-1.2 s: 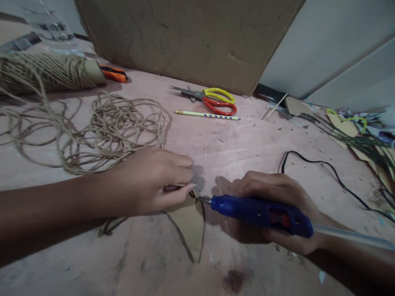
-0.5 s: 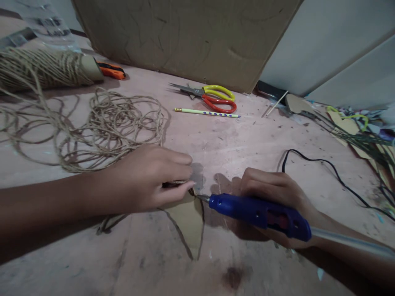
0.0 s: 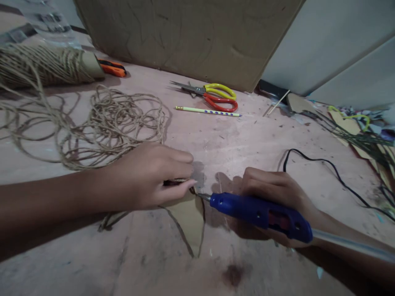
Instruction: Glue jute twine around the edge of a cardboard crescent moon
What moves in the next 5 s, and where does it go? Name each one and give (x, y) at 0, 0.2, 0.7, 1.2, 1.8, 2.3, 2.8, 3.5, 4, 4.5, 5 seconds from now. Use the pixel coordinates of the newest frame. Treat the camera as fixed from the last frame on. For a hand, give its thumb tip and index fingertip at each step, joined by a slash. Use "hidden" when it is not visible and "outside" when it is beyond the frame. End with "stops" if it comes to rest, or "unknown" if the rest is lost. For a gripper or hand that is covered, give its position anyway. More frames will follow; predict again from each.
blue hot glue gun: (262, 215) (262, 216) (263, 216) (264, 218) (266, 219) (268, 221) (269, 222) (273, 228) (274, 230) (276, 235) (278, 237)
right hand: (236, 221)/(242, 212) (235, 222)/(245, 212) (233, 220)/(247, 214) (233, 221)/(252, 215) (229, 222)/(253, 214) (232, 227)/(253, 217) (236, 219)/(252, 217) (242, 217)/(255, 222) (238, 219)/(254, 221) (240, 220)/(256, 224) (245, 216)/(258, 226)

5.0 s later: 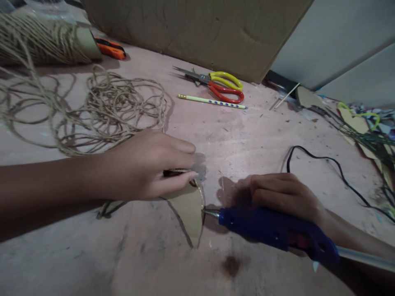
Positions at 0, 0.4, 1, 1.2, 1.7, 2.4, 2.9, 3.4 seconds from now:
blue hot glue gun: (278, 232) (280, 237) (280, 239) (280, 241) (282, 246) (284, 253) (285, 257) (285, 262)
right hand: (245, 210)/(258, 220) (249, 213)/(258, 223) (248, 214)/(258, 226) (248, 217)/(257, 228) (246, 220)/(260, 232) unknown

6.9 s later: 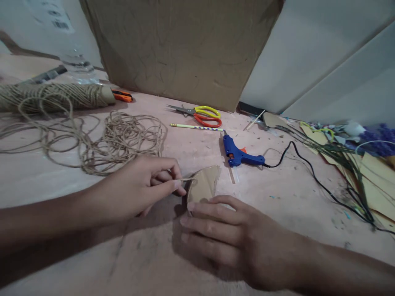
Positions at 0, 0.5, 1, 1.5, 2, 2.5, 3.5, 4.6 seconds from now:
cardboard crescent moon: (200, 193) (209, 194) (213, 198) stops
loose jute twine: (186, 179) (190, 204) (181, 202) (182, 205) (183, 202) (183, 200) (184, 192) (181, 196)
left hand: (180, 184)/(173, 191) (180, 210)/(178, 216) (171, 193)/(167, 207) (173, 195)/(170, 208) (176, 187)/(169, 205) (177, 189)/(165, 204) (179, 180)/(174, 195) (175, 187)/(164, 200)
right hand: (202, 262)/(181, 242) (217, 204)/(210, 200) (221, 212)/(202, 190) (220, 217)/(206, 212) (219, 225)/(209, 218) (221, 225)/(205, 215) (224, 227)/(204, 215) (213, 229)/(196, 211)

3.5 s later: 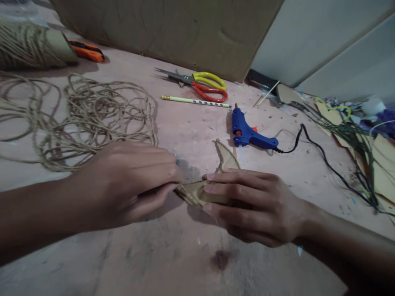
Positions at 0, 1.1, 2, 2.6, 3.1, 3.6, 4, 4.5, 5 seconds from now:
cardboard crescent moon: (221, 189) (220, 192) (219, 192) (218, 192) (217, 191) (217, 192) (214, 191) stops
loose jute twine: (182, 187) (178, 193) (178, 191) (177, 189) (175, 187) (175, 188) (173, 190) stops
left hand: (176, 173)/(170, 189) (170, 181)/(157, 198) (168, 179)/(163, 192) stops
right hand: (233, 227)/(208, 211) (220, 229)/(197, 206) (214, 228)/(191, 205) (210, 219)/(187, 202) (212, 214)/(187, 201) (211, 211)/(184, 198) (206, 212)/(181, 199) (203, 211)/(178, 195) (205, 209)/(177, 194)

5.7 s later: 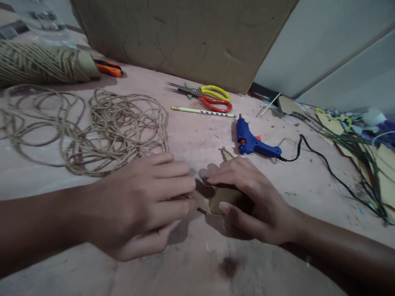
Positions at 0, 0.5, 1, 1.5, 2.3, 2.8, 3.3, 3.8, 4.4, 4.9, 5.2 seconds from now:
cardboard crescent moon: (230, 199) (230, 201) (232, 201) (232, 201) (232, 202) (231, 202) (230, 203) (229, 203) (226, 203) (222, 204) (220, 203)
loose jute twine: (196, 207) (200, 205) (199, 207) (200, 205) (203, 205) (200, 205) (197, 205) (192, 201) (203, 211) stops
left hand: (174, 212)/(185, 218) (171, 219)/(201, 219) (170, 225)/(211, 217) (173, 225)/(210, 220) (171, 224)/(203, 224) unknown
right hand: (221, 205)/(208, 188) (215, 211)/(205, 193) (224, 212)/(207, 194) (227, 213)/(208, 195) (218, 218)/(202, 195) (215, 220)/(201, 194) (214, 217)/(200, 190) (214, 217)/(202, 192) (213, 220)/(197, 193) (218, 213)/(196, 195) (217, 214)/(195, 197)

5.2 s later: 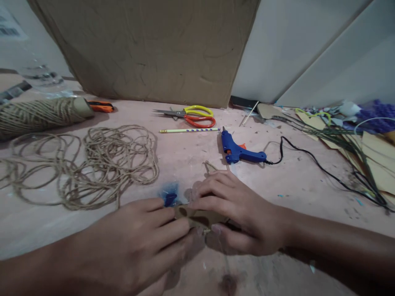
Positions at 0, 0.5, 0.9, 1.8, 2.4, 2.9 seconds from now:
cardboard crescent moon: (213, 218) (212, 218) (175, 241) (169, 220) (171, 217) (188, 216)
loose jute twine: (201, 231) (189, 223) (182, 215) (187, 184) (188, 169) (188, 169)
left hand: (174, 262)/(194, 245) (167, 218)/(189, 215) (169, 209)/(192, 184) (166, 201)/(175, 196) (142, 205)/(175, 181) (161, 192)/(174, 190)
right hand: (212, 230)/(188, 216) (208, 238)/(189, 209) (211, 282)/(182, 247) (195, 256)/(186, 238) (205, 217)/(197, 219) (187, 120)/(188, 114)

